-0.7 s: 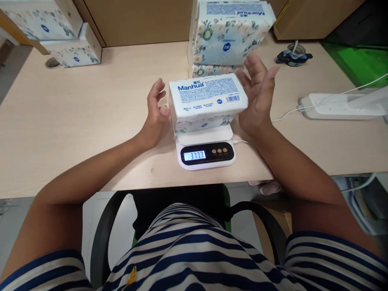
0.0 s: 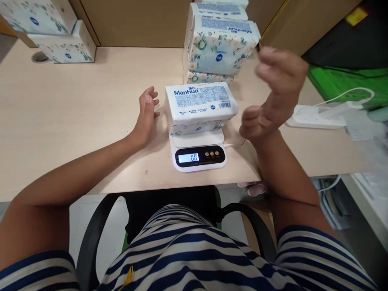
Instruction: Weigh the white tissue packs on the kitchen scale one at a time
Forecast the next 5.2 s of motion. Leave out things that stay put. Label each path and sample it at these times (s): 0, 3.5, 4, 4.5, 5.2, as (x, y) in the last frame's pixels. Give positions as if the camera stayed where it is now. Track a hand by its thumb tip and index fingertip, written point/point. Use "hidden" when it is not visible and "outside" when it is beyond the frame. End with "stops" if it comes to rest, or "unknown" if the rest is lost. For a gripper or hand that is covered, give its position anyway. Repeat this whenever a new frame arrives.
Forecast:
white floral tissue pack: (38, 15) outside (197, 102) (195, 113) (203, 108)
left hand: (145, 94)/(154, 88) (151, 111)/(152, 107) (154, 107)/(144, 94) (163, 113)/(164, 115) (167, 113)/(161, 107)

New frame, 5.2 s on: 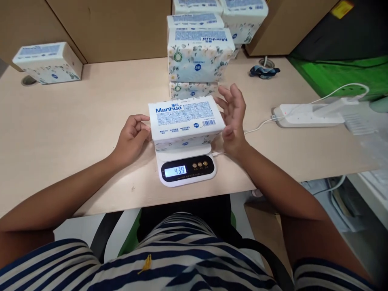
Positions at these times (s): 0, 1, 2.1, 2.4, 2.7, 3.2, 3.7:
white floral tissue pack: (185, 123) (185, 123) (185, 123) (185, 123) (169, 123) (195, 119) (249, 76)
left hand: (152, 127)/(147, 121) (147, 125)/(136, 103) unknown
right hand: (191, 139)/(219, 83) (223, 134)/(235, 80) (217, 133)/(236, 82) (244, 125)/(228, 87) (189, 156)/(196, 117) (199, 145)/(219, 143) (248, 80)/(303, 54)

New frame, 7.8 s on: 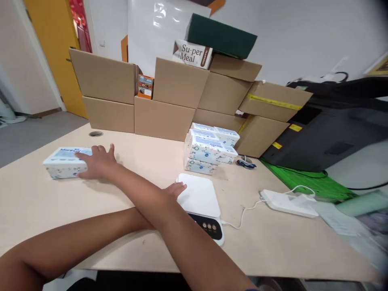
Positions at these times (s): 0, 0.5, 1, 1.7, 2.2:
white floral tissue pack: (69, 162) (73, 169) (110, 145) (209, 184) (214, 188)
left hand: (182, 217)/(183, 186) (183, 238)/(186, 193) (186, 213)/(189, 194) (192, 215)/(185, 180) (192, 218)/(186, 184)
right hand: (75, 176)/(75, 156) (77, 184)/(86, 156) (124, 163)/(126, 141) (216, 201)/(224, 181) (219, 206)/(226, 184)

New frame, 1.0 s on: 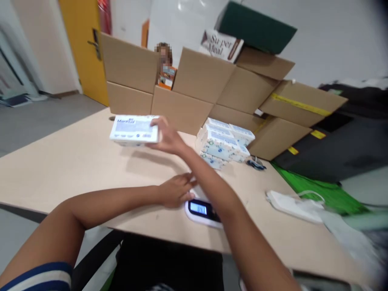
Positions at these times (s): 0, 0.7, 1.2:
white floral tissue pack: (135, 130) (220, 176) (224, 180)
left hand: (196, 198)/(199, 183) (201, 200)/(196, 171) (202, 202)/(197, 174)
right hand: (145, 147)/(148, 128) (225, 192)/(234, 175) (227, 196)/(236, 178)

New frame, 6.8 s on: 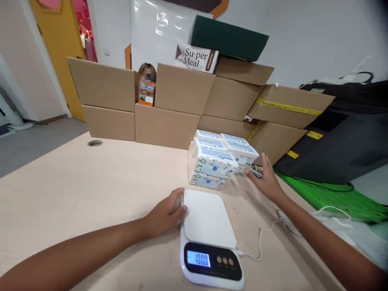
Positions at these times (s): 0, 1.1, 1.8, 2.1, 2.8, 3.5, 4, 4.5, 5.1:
white floral tissue pack: (214, 162) (214, 162) (214, 162) (214, 162) (214, 162) (211, 159) (249, 131) (247, 166) (214, 182)
left hand: (188, 207)/(183, 189) (195, 223)/(196, 211) (199, 233)/(199, 212) (190, 219)/(192, 197) (169, 143)/(170, 151) (202, 138)/(217, 143) unknown

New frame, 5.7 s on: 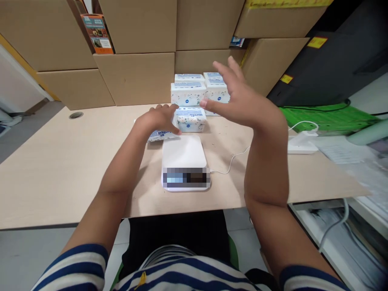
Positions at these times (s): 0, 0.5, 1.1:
white floral tissue pack: (159, 130) (160, 131) (184, 136)
left hand: (181, 137)/(179, 112) (174, 135)/(171, 111) (203, 146)/(207, 121)
right hand: (197, 111)/(205, 67) (201, 104)/(212, 63) (199, 101)/(210, 55)

